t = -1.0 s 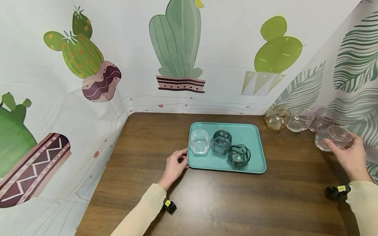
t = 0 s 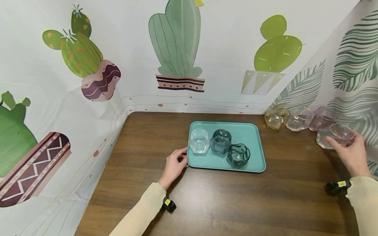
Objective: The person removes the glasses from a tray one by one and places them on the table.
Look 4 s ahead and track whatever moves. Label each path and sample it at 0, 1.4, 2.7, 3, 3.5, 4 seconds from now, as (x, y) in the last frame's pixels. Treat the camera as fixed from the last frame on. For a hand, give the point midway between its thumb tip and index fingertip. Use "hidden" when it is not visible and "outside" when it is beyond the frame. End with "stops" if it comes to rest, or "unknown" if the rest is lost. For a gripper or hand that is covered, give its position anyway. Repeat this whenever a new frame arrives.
right hand: (342, 135) (323, 132) (245, 153) (241, 154) stops

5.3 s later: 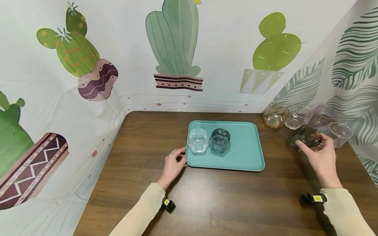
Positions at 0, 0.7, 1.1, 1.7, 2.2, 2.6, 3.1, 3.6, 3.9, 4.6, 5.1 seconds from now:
right hand: (309, 138) (312, 137) (313, 136) (312, 136) (312, 136) (312, 135) (318, 133) (306, 129) (291, 127) (254, 133) (235, 137)

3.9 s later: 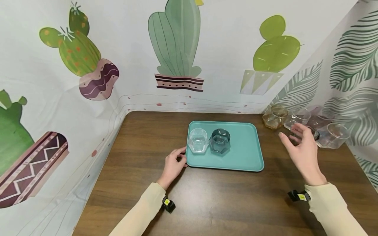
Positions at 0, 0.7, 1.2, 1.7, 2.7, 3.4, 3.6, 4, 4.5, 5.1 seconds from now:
dark blue-gray faceted glass: (220, 142) (220, 142) (220, 142) (219, 141) (223, 144) (241, 145) (250, 141) (272, 134) (279, 135) (281, 134)
right hand: (290, 128) (254, 133) (235, 138) (224, 140) (225, 142) (243, 143) (254, 140) (275, 134) (284, 133) (288, 134)

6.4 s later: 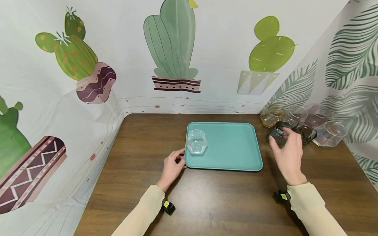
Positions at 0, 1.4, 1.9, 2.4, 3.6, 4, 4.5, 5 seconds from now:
clear faceted glass: (197, 142) (197, 142) (197, 142) (200, 142) (244, 150) (270, 150) (292, 153) hidden
right hand: (279, 134) (204, 141) (197, 139) (200, 140) (245, 148) (274, 149) (297, 151) unknown

